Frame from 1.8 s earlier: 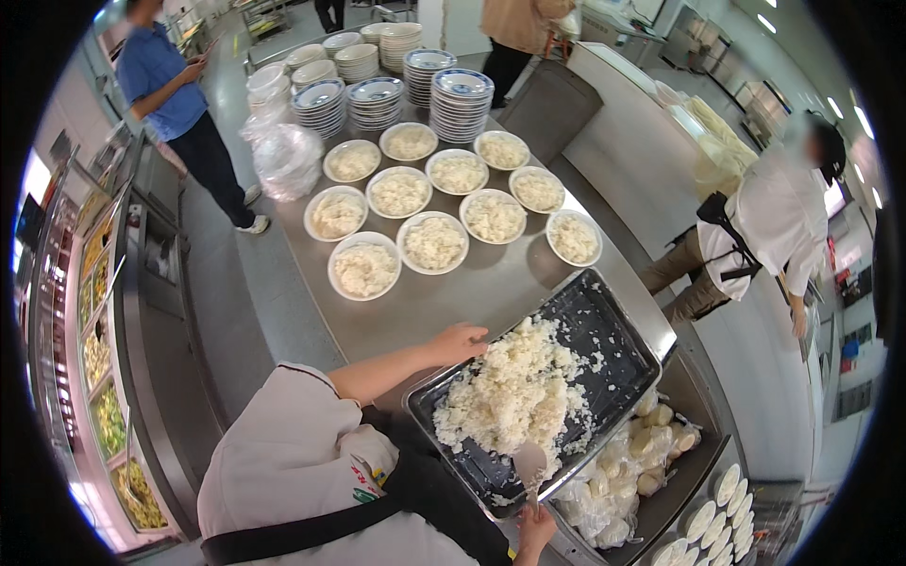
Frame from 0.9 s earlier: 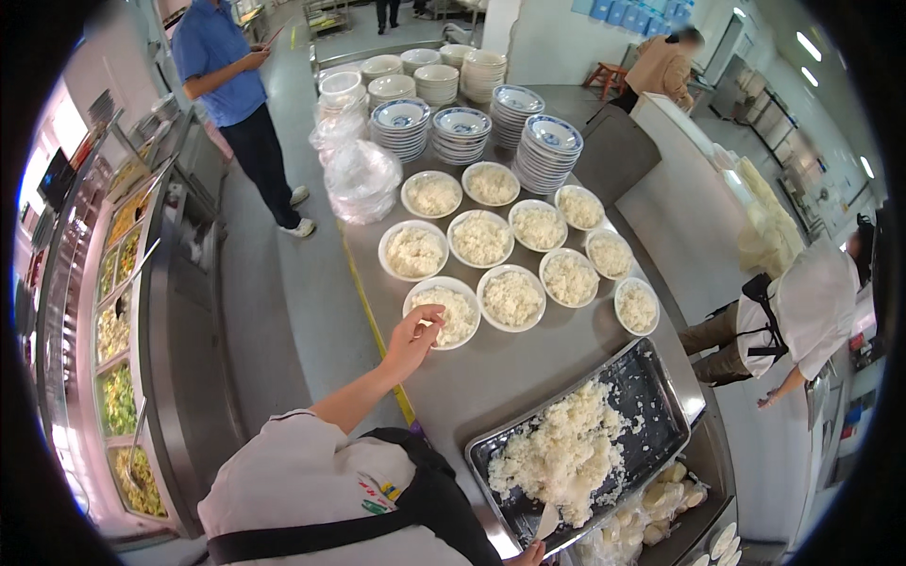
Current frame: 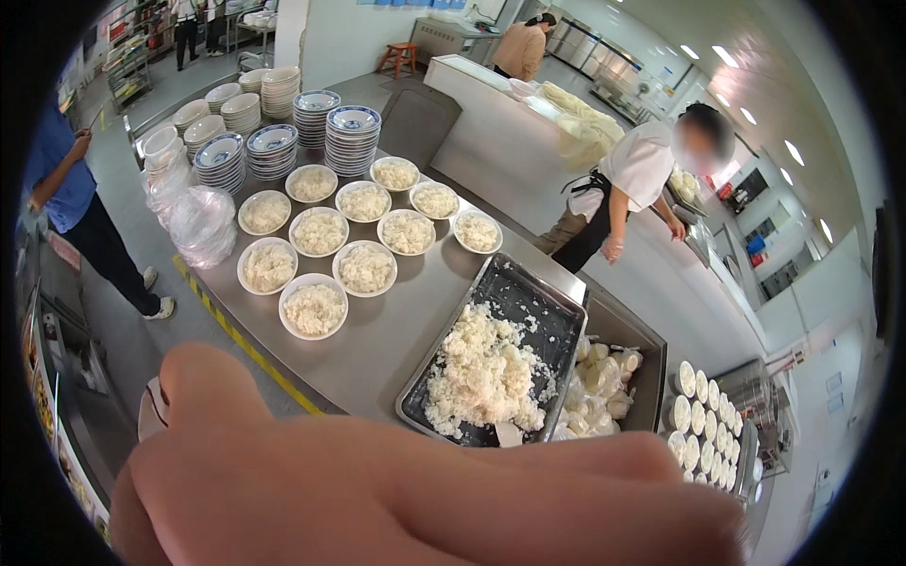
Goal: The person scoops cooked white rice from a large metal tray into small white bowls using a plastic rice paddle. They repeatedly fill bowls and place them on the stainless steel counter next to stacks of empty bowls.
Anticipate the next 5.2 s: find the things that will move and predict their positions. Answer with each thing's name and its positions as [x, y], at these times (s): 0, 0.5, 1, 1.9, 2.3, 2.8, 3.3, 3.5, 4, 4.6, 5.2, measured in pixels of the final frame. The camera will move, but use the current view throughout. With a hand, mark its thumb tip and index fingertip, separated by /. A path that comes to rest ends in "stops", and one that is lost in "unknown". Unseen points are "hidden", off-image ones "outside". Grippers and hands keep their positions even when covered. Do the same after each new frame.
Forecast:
clear plastic container: [160, 144] [160, 144] [160, 144] [164, 145] [174, 166] [227, 274] [164, 170] [167, 163] stops
left hand: outside [111, 278]/[121, 284] [144, 214]/[155, 211] [151, 153]/[156, 149] [172, 177]/[184, 170] [188, 222]/[203, 221] [156, 187]/[164, 187] [148, 188]/[155, 191] [147, 138]/[161, 146] [174, 138]/[180, 146] [163, 151]/[169, 157]
right hand: [497, 475]/[505, 460] [336, 422]/[335, 404] [268, 292]/[270, 278] [195, 208]/[200, 199] [188, 224]/[203, 218] [233, 291]/[255, 287] [183, 166]/[195, 157] [186, 156]/[198, 145] [125, 162]/[130, 165] [154, 153]/[162, 164] [134, 155]/[156, 164]

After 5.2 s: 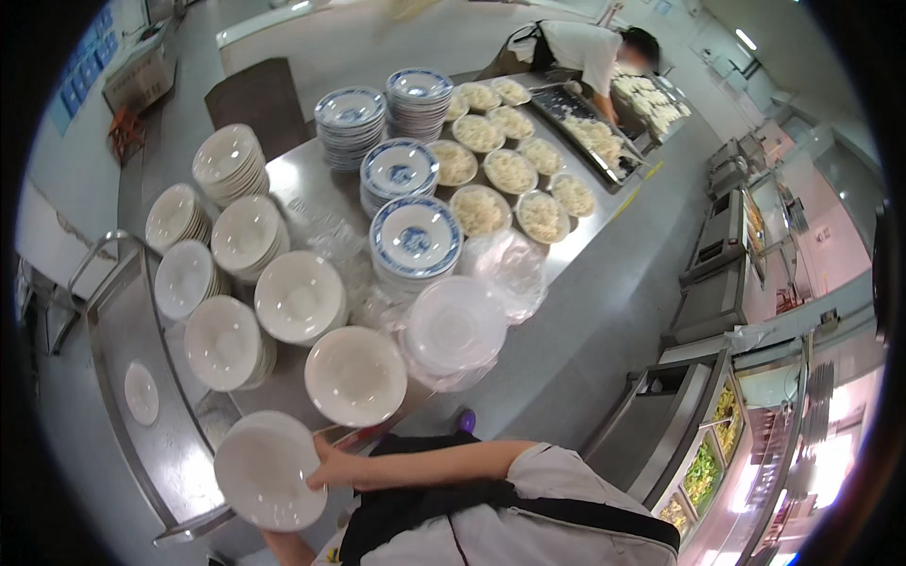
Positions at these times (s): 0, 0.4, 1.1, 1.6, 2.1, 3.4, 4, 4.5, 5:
plastic rice paddle: [628, 153] [628, 153] [628, 153] [628, 153] [628, 153] [628, 153] [644, 142] stops
stack of white bowls: [270, 470] [397, 472] [633, 254] [612, 200] [598, 202] [575, 202] stops
left hand: [250, 441]/[257, 429] [337, 485]/[340, 466] [601, 235]/[605, 235] [591, 194]/[595, 191] [591, 205]/[580, 202] [619, 190]/[618, 197] [615, 224]/[605, 231] [606, 203]/[591, 212] [613, 194]/[601, 206]
right hand: [312, 482]/[306, 434] [476, 475]/[441, 403] [649, 274]/[632, 265] [628, 204]/[612, 204] [626, 164]/[617, 174] [630, 142]/[631, 144] [646, 154]/[643, 147] [653, 150]/[650, 147] [650, 144]/[646, 147]

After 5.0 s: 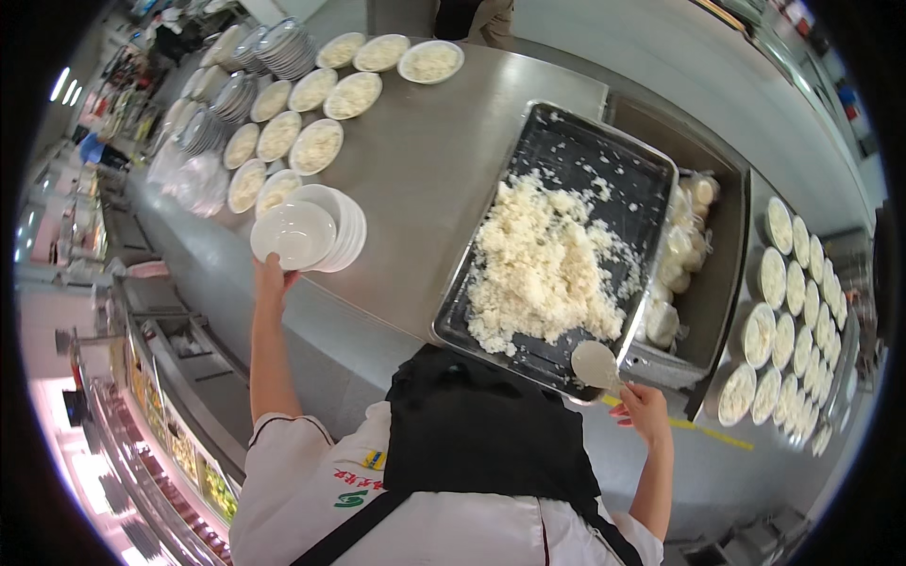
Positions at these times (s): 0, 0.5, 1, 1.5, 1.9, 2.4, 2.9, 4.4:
plastic rice paddle: [599, 368] [589, 355] [557, 323] [573, 315] [541, 278] [551, 336] [541, 326] [513, 291]
small white bowl: [293, 235] [424, 289] [437, 285] [451, 284] [518, 284] [428, 285] [424, 290] [504, 265]
left hand: [276, 254]/[265, 245] [391, 306]/[398, 295] [409, 303]/[418, 294] [421, 296]/[425, 287] [469, 277]/[496, 271] [383, 289]/[409, 277] [375, 293]/[403, 279] [451, 263]/[488, 260]
right hand: [623, 391]/[618, 387] [610, 377]/[602, 374] [561, 337]/[559, 326] [582, 341]/[581, 324] [583, 341]/[577, 320] [573, 354]/[564, 354] [559, 343]/[552, 335] [550, 356]/[536, 327]

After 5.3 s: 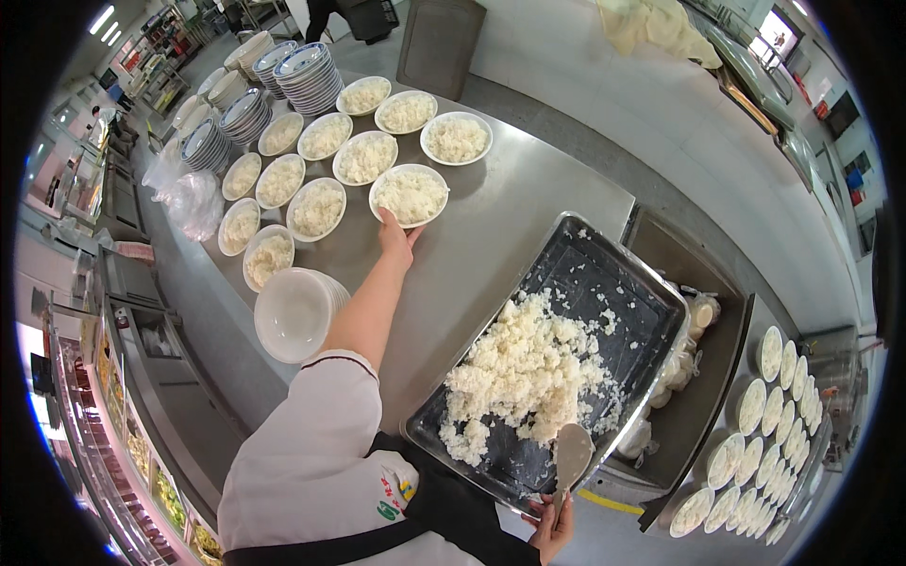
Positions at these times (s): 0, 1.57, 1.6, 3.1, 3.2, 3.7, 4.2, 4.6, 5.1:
plastic rice paddle: [571, 458] [557, 448] [554, 446] [571, 456] [573, 451] [563, 450] [527, 497] [565, 488] [538, 493]
small white bowl: [409, 195] [402, 199] [403, 199] [405, 199] [405, 199] [417, 186] [419, 179] stops
left hand: [376, 212]/[390, 210] [401, 217]/[403, 212] [394, 211]/[395, 207] [471, 161]/[474, 159] [480, 182]/[483, 179] [423, 225]/[408, 205] [331, 292]/[318, 257] [271, 309]/[256, 291] [242, 296]/[232, 282]
right hand: [548, 507]/[563, 494] [543, 504]/[552, 493] [546, 503]/[553, 492] [543, 512]/[561, 499] [542, 509]/[562, 496] [535, 511]/[557, 493] [535, 531]/[531, 521] [565, 521]/[565, 509] [543, 514]/[539, 503]

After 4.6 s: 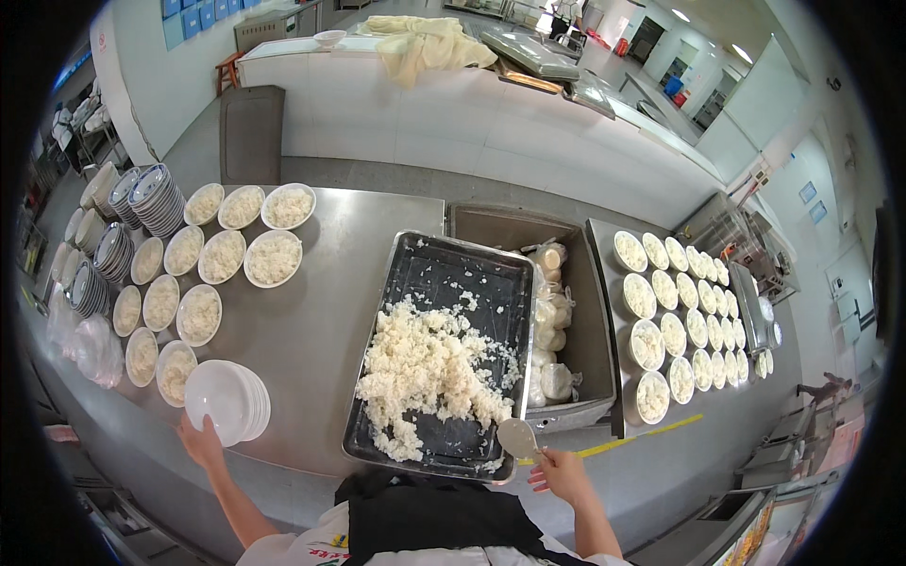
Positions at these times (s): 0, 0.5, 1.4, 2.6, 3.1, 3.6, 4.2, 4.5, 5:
plastic rice paddle: [520, 440] [503, 458] [472, 392] [439, 372] [445, 403] [418, 420] [443, 390] [453, 392] [437, 376]
small white bowl: [218, 402] [206, 400] [368, 426] [430, 387] [428, 404] [406, 419] [346, 429] [357, 427] [416, 398]
left hand: [204, 419]/[185, 408] [176, 414]/[163, 405] [340, 434]/[341, 422] [383, 392]/[384, 380] [380, 401]/[391, 383] [358, 420]/[373, 403] [304, 446]/[318, 429] [314, 443]/[322, 427] [371, 406]/[379, 391]
right hand: [540, 462]/[534, 457] [520, 471]/[511, 466] [487, 407]/[484, 398] [487, 408]/[480, 387] [508, 435]/[480, 418] [493, 441]/[462, 428] [462, 402]/[455, 399] [470, 404]/[463, 396] [479, 417]/[466, 397]

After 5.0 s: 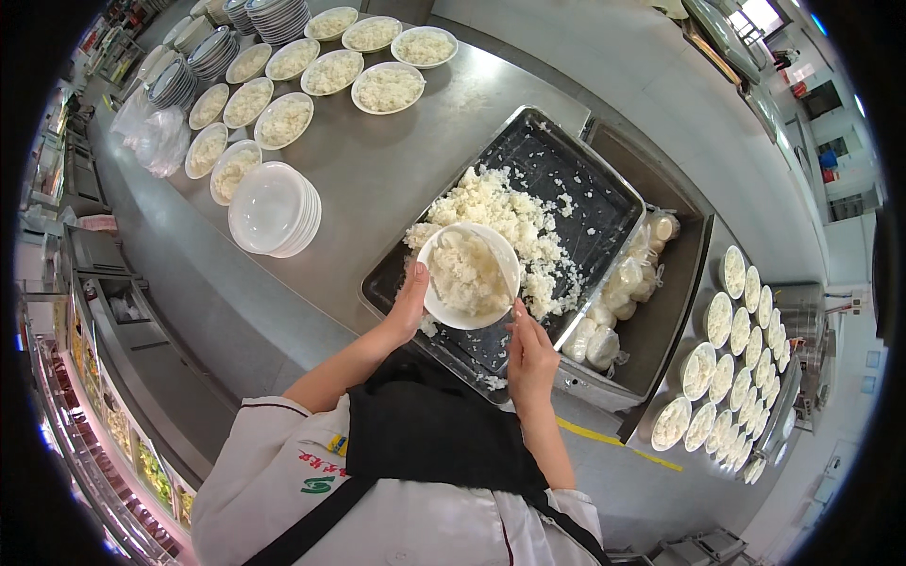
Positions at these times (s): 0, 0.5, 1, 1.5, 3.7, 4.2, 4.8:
plastic rice paddle: [501, 266] [455, 309] [516, 314] [509, 280] [503, 323] [513, 327] [513, 326]
small white bowl: [467, 276] [458, 273] [391, 276] [404, 273] [338, 141] stops
left hand: [415, 263]/[432, 254] [405, 265]/[436, 261] [340, 274]/[369, 265] [355, 268]/[379, 260] [365, 239]/[393, 244] [264, 237]/[249, 239] [241, 233]/[232, 229]
right hand: [518, 333]/[518, 304] [490, 372]/[479, 346] [530, 346]/[523, 338] [519, 313]/[520, 297] [528, 365]/[522, 349] [551, 342]/[531, 342] [535, 354]/[530, 344]

